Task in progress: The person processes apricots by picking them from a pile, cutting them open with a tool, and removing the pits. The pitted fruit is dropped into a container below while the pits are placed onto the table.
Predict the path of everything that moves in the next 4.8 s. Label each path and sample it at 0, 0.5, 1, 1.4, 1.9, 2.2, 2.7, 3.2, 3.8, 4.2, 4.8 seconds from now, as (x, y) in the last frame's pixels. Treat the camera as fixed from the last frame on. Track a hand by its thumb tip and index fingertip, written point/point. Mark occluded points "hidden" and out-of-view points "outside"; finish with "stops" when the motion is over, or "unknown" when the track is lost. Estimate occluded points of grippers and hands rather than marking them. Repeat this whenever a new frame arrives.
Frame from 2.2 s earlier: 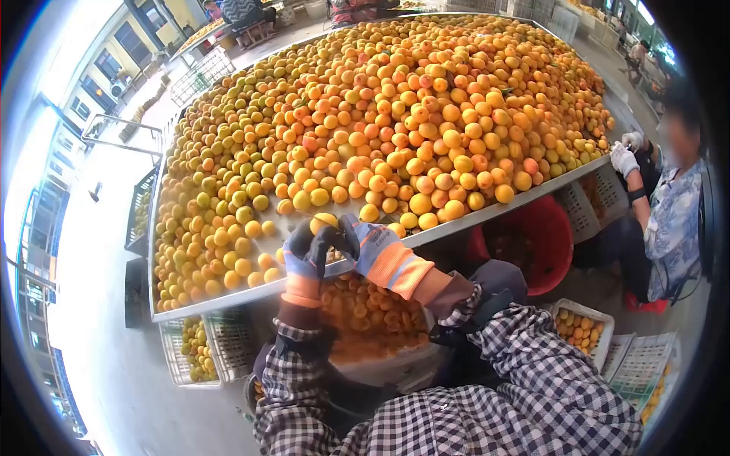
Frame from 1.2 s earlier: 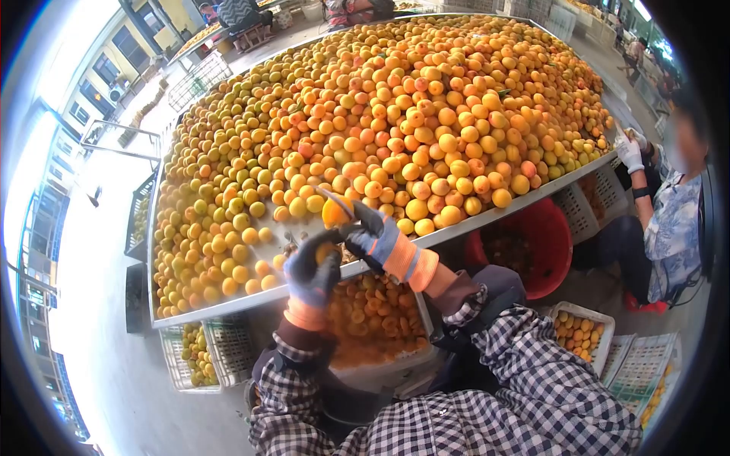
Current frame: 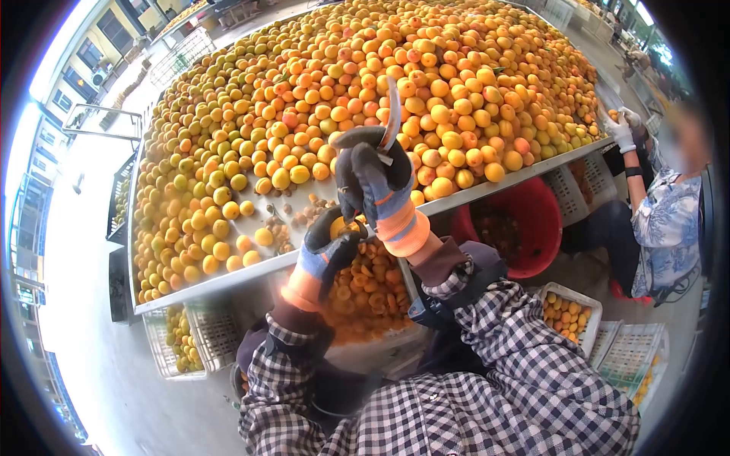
curved knife with red handle: (390, 128) (376, 127) (387, 141) (402, 118) (357, 156) (357, 159) (384, 163) (391, 166) (353, 185) (366, 157) (330, 200)
orange apricot: (379, 211) (379, 211) (379, 211) (379, 211) (379, 211) (379, 211) (379, 211) (379, 211) (375, 211) (356, 200) (300, 202)
left hand: (355, 232)/(352, 212) (358, 232)/(350, 209) (343, 223)/(335, 208) (316, 205)/(305, 213) (346, 269)/(350, 263) (327, 285)/(331, 278) (316, 284)/(315, 286) (319, 287)/(311, 283) (320, 273)/(315, 274) (328, 253)/(330, 240) (304, 211)/(301, 188)
right hand: (357, 150)/(340, 145) (357, 141)/(341, 144) (372, 138)/(359, 144) (384, 122)/(374, 127) (359, 183)/(363, 174) (362, 186)/(361, 171) (374, 176)/(375, 165) (382, 175)/(388, 165) (382, 205)/(374, 188) (355, 202)/(360, 180) (338, 211)/(336, 195)

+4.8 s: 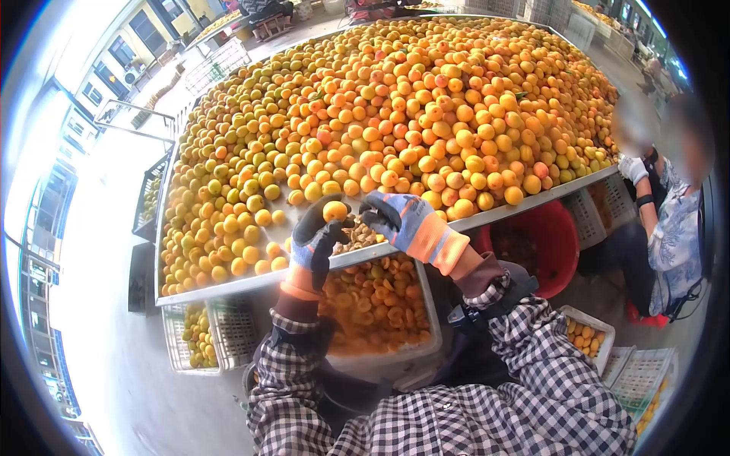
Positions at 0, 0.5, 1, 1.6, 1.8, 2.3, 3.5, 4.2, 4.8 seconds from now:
curved knife with red handle: (363, 212) (341, 221) (342, 222) hidden hidden hidden hidden (360, 216) (416, 153)
orange apricot: (334, 212) (333, 216) (329, 216) (333, 218) (337, 214) (332, 216) (335, 221) (319, 219) (371, 238)
left hand: (338, 221)/(336, 200) (338, 225)/(334, 204) (339, 230)/(328, 204) (337, 219)/(340, 206) (334, 220)/(347, 213) (330, 215)/(348, 211) (322, 213)/(340, 213) (329, 228)/(329, 206) (382, 242)/(384, 226)
right hand: (369, 222)/(368, 208) (362, 241)/(354, 224) (361, 241)/(357, 224) (355, 244)/(352, 227) (352, 242)/(348, 228) (347, 242)/(350, 229) (351, 248)/(351, 222) (352, 232)/(340, 198) (382, 176)/(373, 166)

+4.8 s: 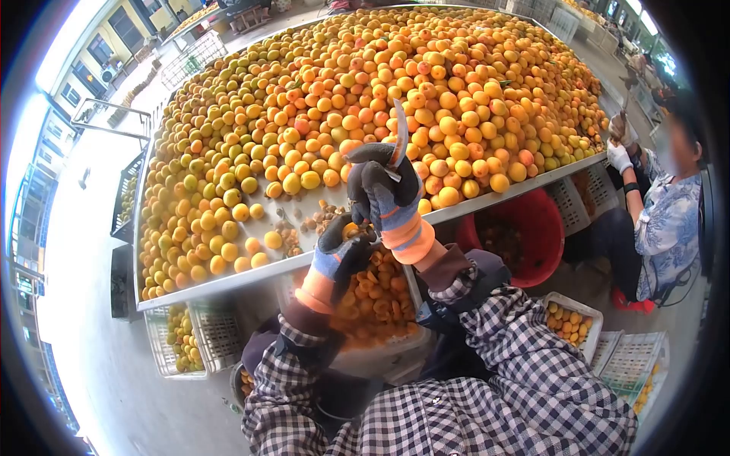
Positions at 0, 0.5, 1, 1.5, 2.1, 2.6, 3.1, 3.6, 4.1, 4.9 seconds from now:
curved knife with red handle: (399, 142) (413, 134) (376, 154) (354, 174) (322, 204) (320, 213) hidden hidden hidden (314, 208)
yellow-orange apricot: hidden hidden hidden (338, 194) (307, 210) (309, 216) (311, 210) (308, 212) (307, 209) (314, 208)
left hand: (364, 235)/(365, 218) (356, 227)/(353, 209) (331, 225)/(330, 215) (329, 224)/(313, 199) (306, 215)/(310, 193) (303, 220)/(314, 199) (313, 216)/(326, 201) (300, 215)/(319, 206) (307, 221)/(325, 204) (299, 208)/(323, 211)
right hand: (363, 167)/(354, 157) (393, 139)/(377, 140) (371, 161)/(378, 148) (343, 199)/(336, 178) (342, 227)/(337, 213) (331, 240)/(319, 217) (328, 240)/(327, 223) (320, 242)/(324, 229) (325, 238)/(324, 224) (336, 226)/(341, 205)

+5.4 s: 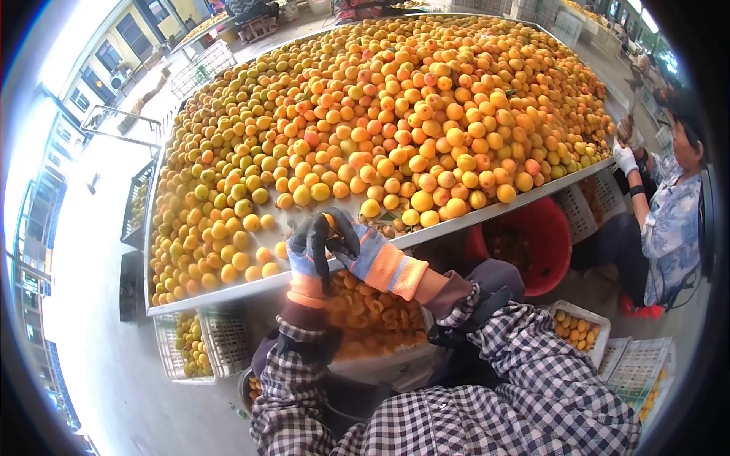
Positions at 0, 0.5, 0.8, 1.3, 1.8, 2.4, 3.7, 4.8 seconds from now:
curved knife with red handle: (330, 213) (337, 206) (346, 203) (353, 204) (403, 155) (400, 152) (398, 170) hidden
yellow-orange apricot: (328, 223) (331, 221) (326, 224) (313, 229) (339, 234) (355, 240) hidden hidden
yellow apricot: (371, 209) (371, 209) (371, 209) (371, 209) (371, 209) (371, 209) (371, 209) (320, 217)
left hand: (320, 220)/(336, 224) (336, 237)/(336, 222) (321, 228)/(328, 215) (317, 230)/(318, 216) (351, 242)/(348, 221) (366, 239)/(359, 223) (358, 254)/(362, 248) (323, 229)/(313, 207)
right hand: (335, 252)/(330, 227) (340, 239)/(330, 212) (336, 229)/(327, 202) (359, 228)/(343, 218) (374, 174)/(364, 170) (370, 165)/(364, 159) (385, 169)/(390, 163) (334, 236)/(323, 206)

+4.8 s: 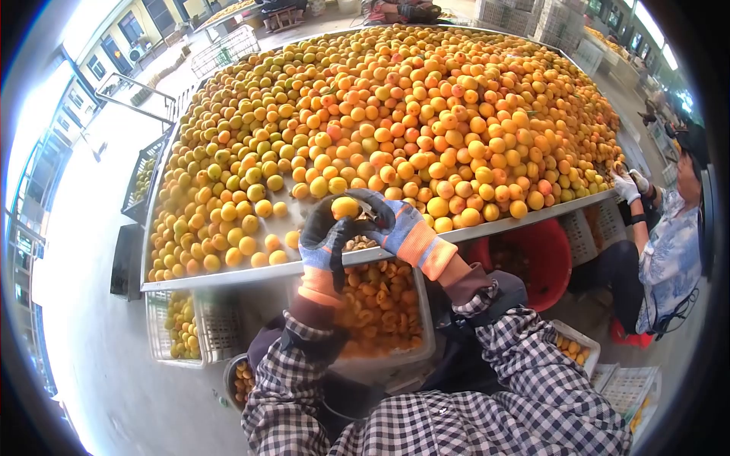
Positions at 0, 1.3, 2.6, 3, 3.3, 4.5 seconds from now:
curved knife with red handle: hidden (354, 217) (340, 206) (359, 216) (372, 224) (454, 155)
yellow apricot: (344, 209) (348, 220) (351, 214) (349, 217) (360, 216) (375, 235)
left hand: (346, 220)/(337, 198) (352, 230)/(351, 206) (346, 212)/(364, 219) (334, 211)/(357, 214) (363, 220)/(365, 204) (378, 247)/(377, 219)
right hand: (356, 228)/(348, 197) (373, 244)/(367, 222) (357, 240)/(362, 223) (356, 240)/(360, 223) (366, 238)/(370, 217) (413, 169)/(407, 166)

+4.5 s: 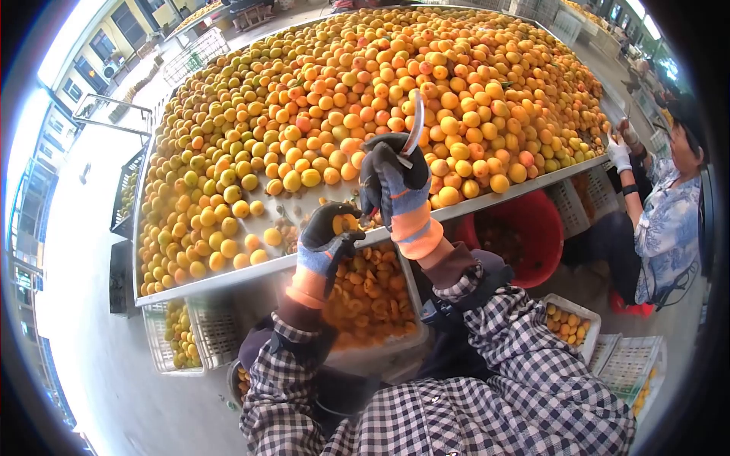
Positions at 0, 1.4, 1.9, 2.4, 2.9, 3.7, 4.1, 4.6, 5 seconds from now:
curved knife with red handle: (414, 133) (403, 139) (405, 155) (366, 146) (341, 154) (309, 206) (313, 216) stops
reddish-orange apricot: hidden hidden hidden hidden (328, 169) (298, 205) (300, 212) stops
left hand: (351, 236)/(348, 208) (347, 221)/(345, 200) (342, 207)/(340, 199) (313, 218)/(311, 209) (312, 213)/(312, 202) (306, 218)/(291, 190) (309, 226)/(296, 197) (301, 215)/(307, 199) (307, 216)/(304, 198)
right hand: (371, 153)/(365, 150) (381, 137)/(370, 155) (392, 145)/(379, 154) (359, 151)/(362, 139) (331, 178)/(327, 158) (329, 225)/(327, 210) (319, 236)/(319, 223) (321, 230)/(321, 208) (320, 232)/(322, 212)

